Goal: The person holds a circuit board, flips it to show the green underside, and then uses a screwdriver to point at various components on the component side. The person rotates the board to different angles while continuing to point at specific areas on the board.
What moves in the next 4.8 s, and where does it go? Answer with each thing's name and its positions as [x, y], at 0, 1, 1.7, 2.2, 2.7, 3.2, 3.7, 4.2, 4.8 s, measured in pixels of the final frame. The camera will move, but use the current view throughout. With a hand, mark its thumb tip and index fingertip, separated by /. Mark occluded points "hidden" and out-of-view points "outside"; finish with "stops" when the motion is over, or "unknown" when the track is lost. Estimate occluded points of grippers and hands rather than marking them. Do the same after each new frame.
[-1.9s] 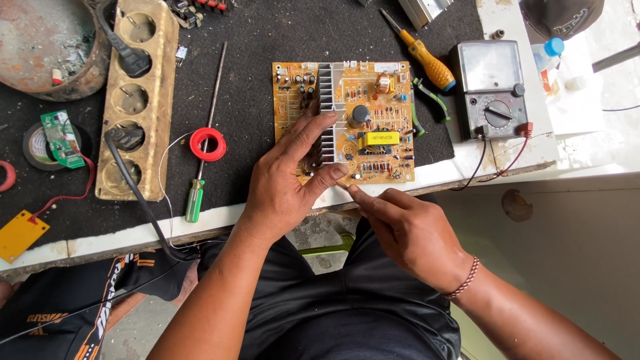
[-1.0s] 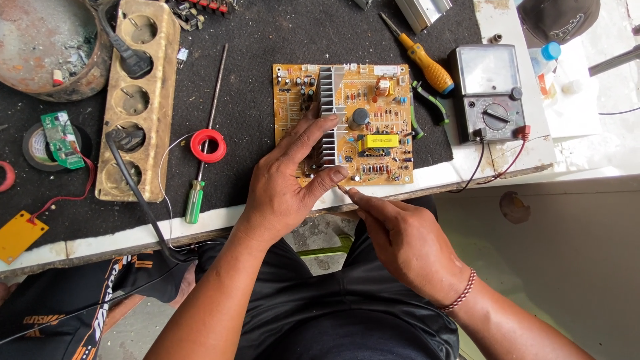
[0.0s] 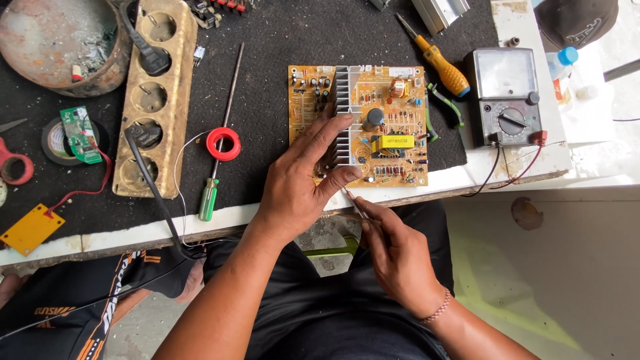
thin screwdriver with clear purple handle: [363, 215] [362, 213] [363, 214] [373, 214] [370, 208] [371, 199] [381, 184] [384, 184] [386, 195]
right hand: [366, 225]/[358, 199] [361, 221]/[356, 198] [363, 226]/[357, 201] [369, 222]/[363, 195] [373, 218]/[364, 192] [375, 209]/[358, 182] [380, 192]/[363, 181] [383, 191]/[365, 179] [383, 200]/[367, 181]

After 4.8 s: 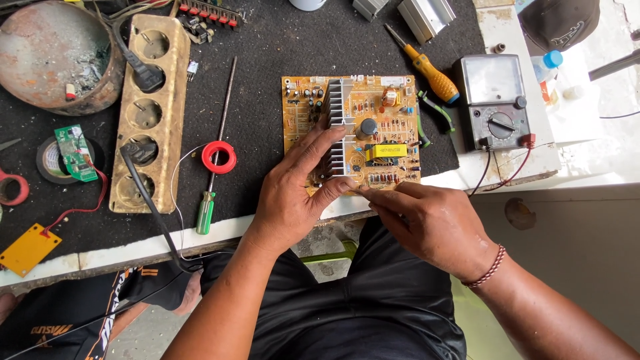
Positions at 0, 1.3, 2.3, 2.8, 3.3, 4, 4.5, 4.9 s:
thin screwdriver with clear purple handle: [380, 203] [376, 192] [365, 202] hidden hidden [370, 193] [372, 197] [373, 190]
right hand: [377, 208]/[361, 190] [380, 197]/[359, 188] [381, 216]/[354, 188] [380, 206]/[356, 189] [381, 192]/[365, 191] [379, 195]/[355, 189] [379, 203]/[361, 190] [374, 195]/[355, 191]

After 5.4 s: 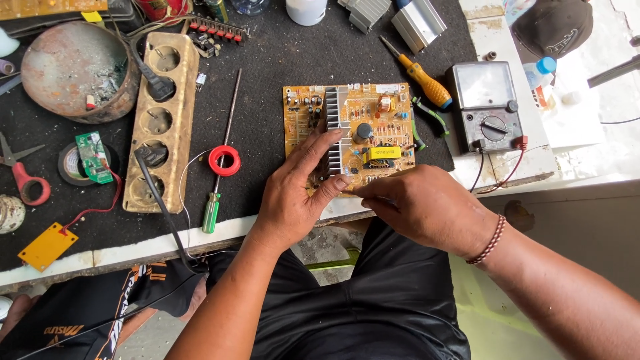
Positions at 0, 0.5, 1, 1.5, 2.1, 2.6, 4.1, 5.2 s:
thin screwdriver with clear purple handle: [372, 198] [380, 209] [372, 203] [368, 200] [369, 205] [369, 196] [383, 232] [445, 214]
left hand: [343, 177]/[337, 133] [344, 176]/[336, 132] [343, 178]/[336, 133] [337, 201]/[331, 140] [336, 195]/[312, 150] [336, 194]/[316, 149] [337, 214]/[339, 209] [367, 164]/[324, 151]
right hand: [369, 205]/[357, 194] [373, 211]/[362, 196] [371, 205]/[356, 193] [372, 206]/[359, 193] [370, 209]/[356, 193] [366, 205]/[365, 202] [377, 237]/[369, 221] [435, 225]/[429, 211]

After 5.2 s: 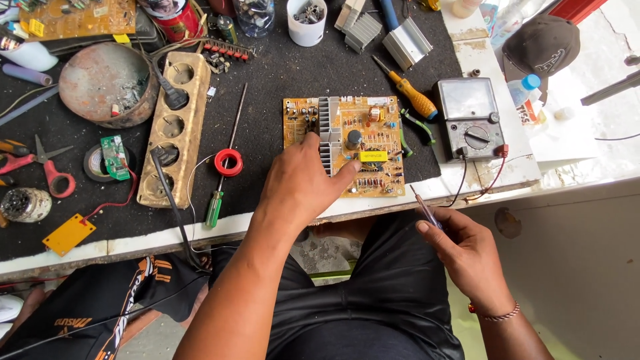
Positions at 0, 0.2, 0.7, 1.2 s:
yellow circuit board with heatsink: [343, 146] [344, 145] [363, 127] [376, 157]
thin screwdriver with clear purple handle: [431, 216] [438, 216] [470, 194] [457, 198]
left hand: [357, 167]/[320, 156] [336, 158]/[323, 154] [324, 190]/[312, 166] [333, 200]/[328, 170]
right hand: [422, 226]/[417, 214] [432, 225]/[423, 211] [450, 200]/[443, 173] [444, 201]/[440, 185]

